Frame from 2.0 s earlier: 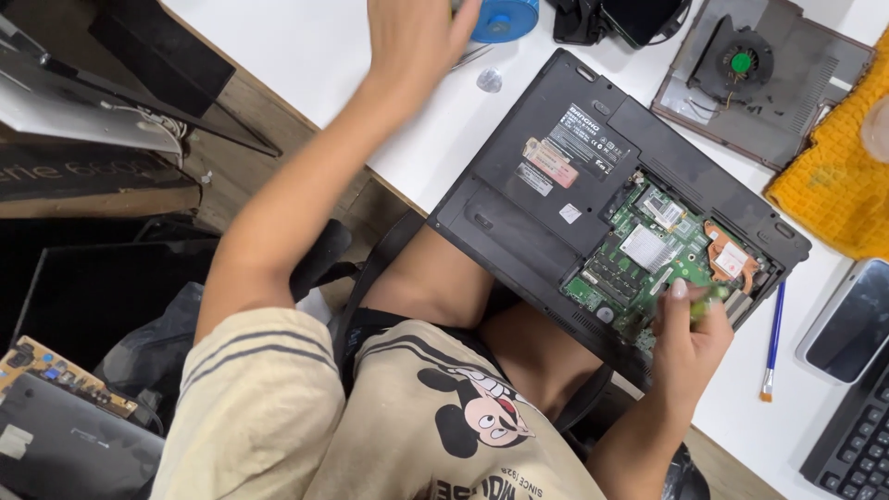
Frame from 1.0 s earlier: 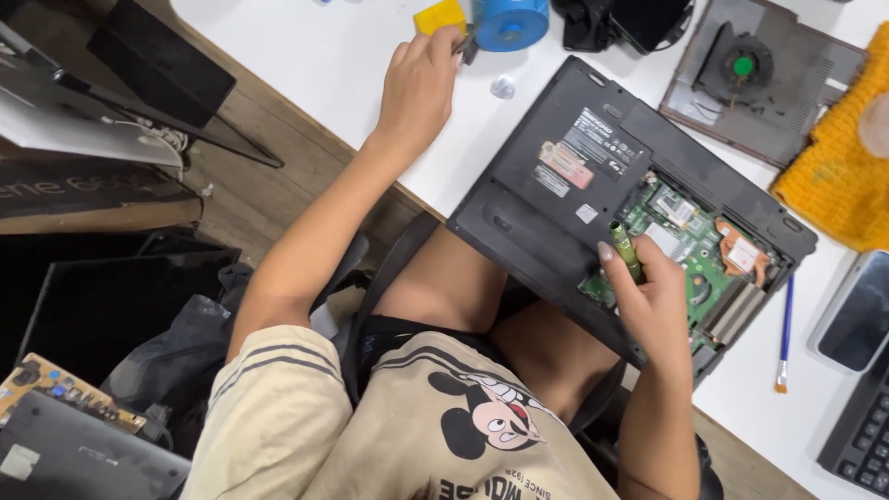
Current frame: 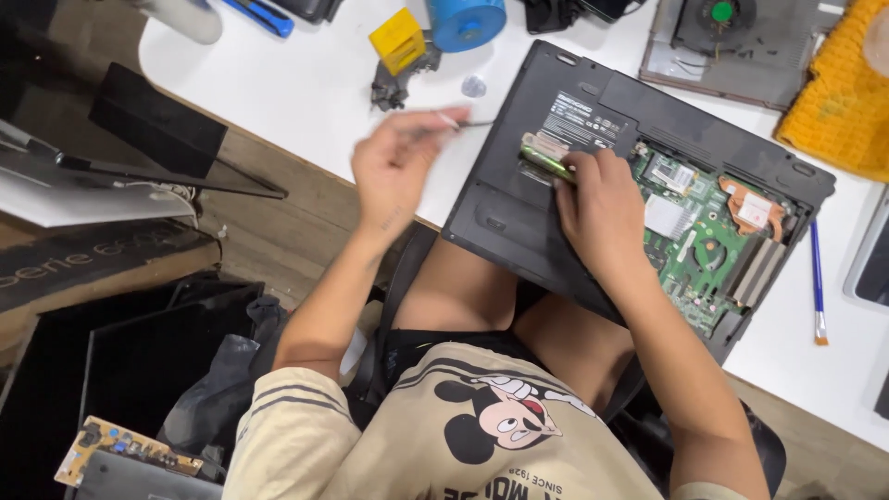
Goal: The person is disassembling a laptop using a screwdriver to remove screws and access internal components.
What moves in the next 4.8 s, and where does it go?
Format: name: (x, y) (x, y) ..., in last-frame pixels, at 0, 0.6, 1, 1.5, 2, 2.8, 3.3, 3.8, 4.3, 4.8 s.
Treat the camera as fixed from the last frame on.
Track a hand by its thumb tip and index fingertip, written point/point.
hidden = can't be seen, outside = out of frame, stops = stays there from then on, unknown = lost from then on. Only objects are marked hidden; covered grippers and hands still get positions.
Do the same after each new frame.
dark metal tweezers: (447, 128) (715, 244) outside outside outside outside (887, 203) outside outside outside
left hand: (453, 132)/(453, 124) (689, 258)/(703, 247) (620, 202)/(629, 198) (574, 174)/(585, 179) (569, 178)/(574, 185) (566, 183)/(567, 187) (565, 181)/(567, 186) (566, 173)/(576, 179) (567, 169)/(580, 170) (565, 171)/(575, 172)
right hand: (561, 181)/(570, 167) (717, 256)/(674, 240) outside outside (880, 189)/(884, 191) outside (884, 201)/(882, 200) outside (829, 24)/(828, 39) outside

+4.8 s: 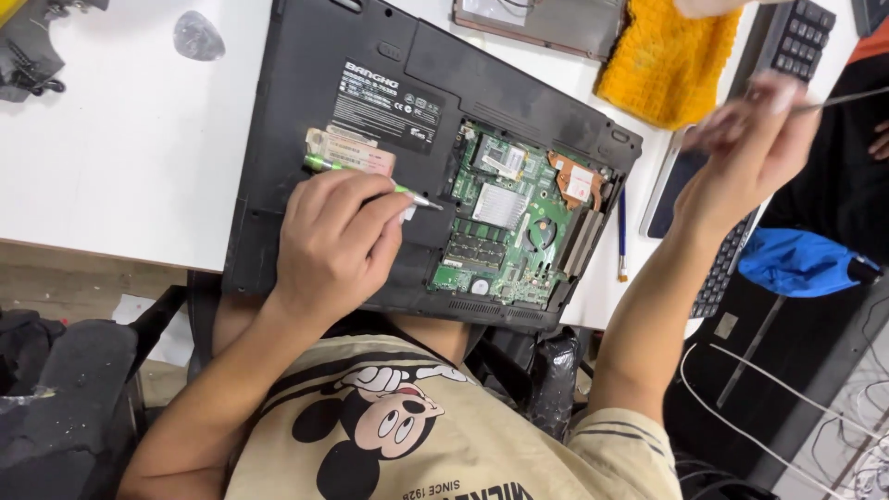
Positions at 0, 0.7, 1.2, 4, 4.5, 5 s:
green precision screwdriver: (372, 182) (400, 211) (603, 349) (646, 273) (613, 258) (659, 274)
dark metal tweezers: (806, 107) (602, 230) (596, 248) stops
left hand: (392, 200)/(405, 201) (403, 205)/(394, 192) (598, 341)/(604, 338) unknown
right hand: (774, 96)/(745, 86) (606, 264)/(618, 249) (579, 364)/(570, 305) (625, 284)/(615, 267) (590, 275)/(619, 254) (646, 273)/(652, 259)

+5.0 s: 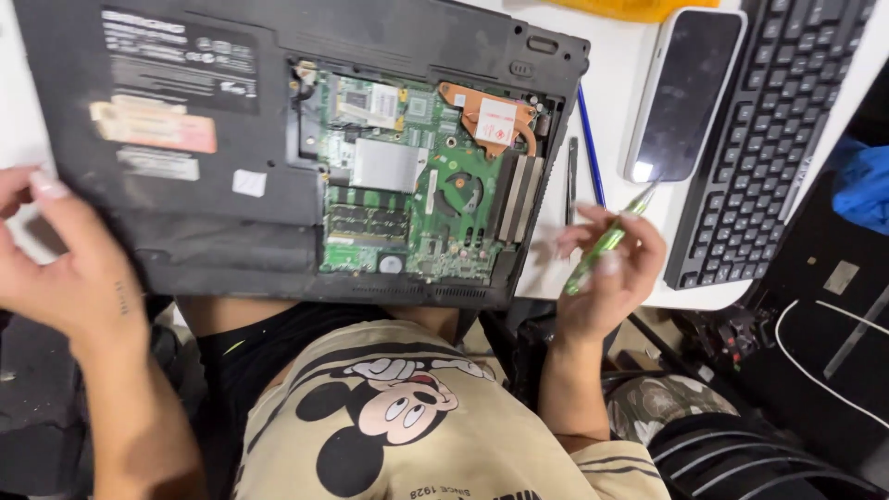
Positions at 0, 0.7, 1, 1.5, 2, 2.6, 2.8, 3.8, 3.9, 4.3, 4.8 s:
green precision screwdriver: (608, 242) (676, 133) (638, 136) hidden hidden (649, 160) (646, 160) (635, 171) (637, 170) (628, 172) (630, 167)
left hand: (31, 187)/(32, 175) (588, 201)/(642, 198) (639, 165)/(697, 143) (682, 159)/(705, 142) (676, 177)/(689, 143) (706, 173)/(702, 166) (699, 173)/(682, 170) (683, 202)/(630, 183) (668, 204)/(614, 198) (676, 220)/(619, 183) (657, 196)/(662, 161)
right hand: (609, 238)/(617, 218) (620, 136)/(613, 126) (586, 146)/(595, 153) (608, 161)/(585, 163) (613, 163)/(582, 149) (598, 173)/(592, 162) (595, 177)/(596, 155) (618, 173)/(599, 156) (624, 177)/(605, 158) (605, 185)/(600, 167) (606, 167)/(587, 155)

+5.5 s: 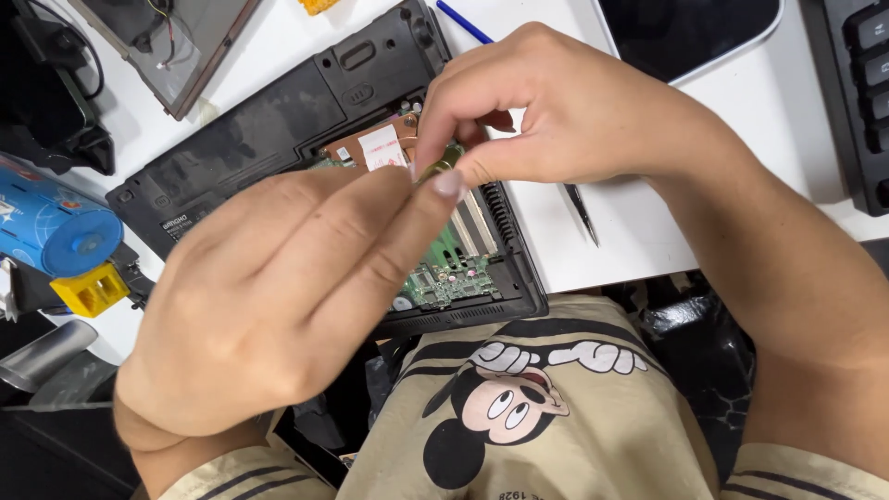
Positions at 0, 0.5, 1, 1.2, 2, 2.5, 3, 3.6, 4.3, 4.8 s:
green precision screwdriver: (443, 167) (437, 194) (437, 175) (436, 185) (442, 171) (435, 190) stops
left hand: (402, 216)/(440, 182) (477, 242)/(351, 261) (414, 223)/(427, 192) (447, 226)/(403, 185) (411, 246)/(446, 199) (461, 238)/(400, 187) (485, 241)/(377, 220) (478, 260)/(372, 212) (472, 264)/(406, 198) (410, 215)/(408, 211)
right hand: (453, 179)/(430, 174) (449, 205)/(439, 171) (440, 183)/(427, 173) (442, 198)/(422, 175) (441, 178)/(411, 173) (443, 202)/(436, 166) (442, 201)/(434, 177) (446, 211)/(446, 174) (442, 207)/(436, 179) (445, 191)/(427, 185)

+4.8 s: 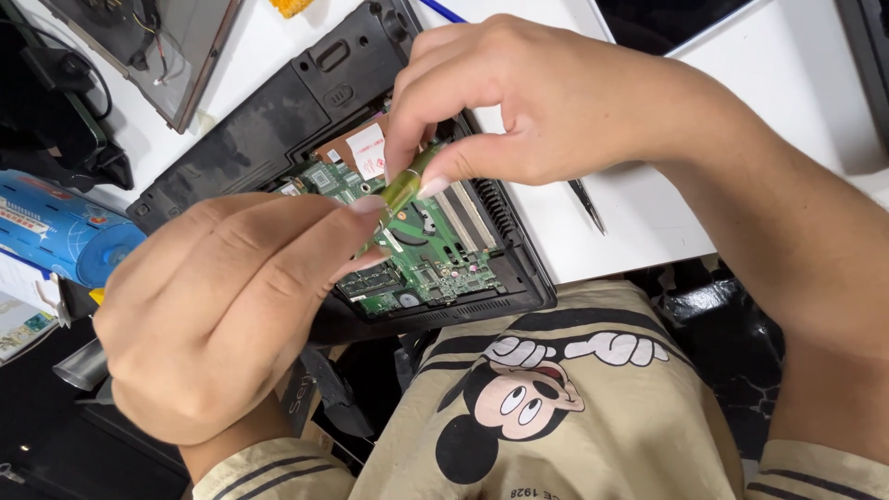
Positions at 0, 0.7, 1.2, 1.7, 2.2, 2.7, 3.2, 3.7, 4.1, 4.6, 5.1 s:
left hand: (373, 216)/(368, 212) (420, 235)/(365, 217) (384, 214)/(371, 208) (435, 225)/(377, 204) (427, 223)/(387, 206) (412, 244)/(346, 219) (400, 240)/(369, 211) (403, 240)/(356, 210) (402, 239)/(371, 212) (402, 266)/(325, 244) (406, 257)/(363, 224)
right hand: (417, 186)/(400, 181) (425, 209)/(394, 177) (421, 191)/(395, 181) (427, 206)/(412, 189) (435, 194)/(401, 156) (426, 207)/(396, 170) (420, 190)/(390, 183) (422, 194)/(395, 183) (425, 188)/(396, 181) (430, 205)/(406, 175) (426, 208)/(402, 185)

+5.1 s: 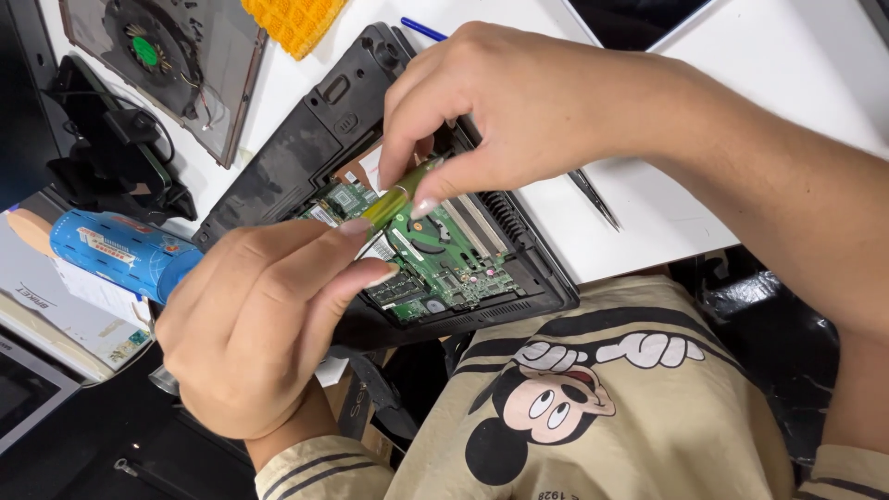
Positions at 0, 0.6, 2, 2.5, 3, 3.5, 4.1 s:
green precision screwdriver: (389, 204) (395, 206) (281, 361) (296, 351) (309, 318) (316, 305) (319, 302)
dark metal tweezers: (590, 193) (590, 193) (521, 174) (558, 195) (521, 164) (511, 157) (517, 146)
left hand: (390, 259)/(347, 232) (373, 251)/(368, 226) (260, 378)/(251, 366) (275, 370)/(278, 355) (290, 352)/(292, 337) (290, 352)/(296, 338) (293, 347)/(299, 336)
right hand: (417, 212)/(392, 193) (420, 194)/(387, 196) (513, 142)/(565, 118) (570, 157)/(574, 143) (525, 113)/(523, 116) (508, 135)/(518, 125) (515, 123)/(525, 116)

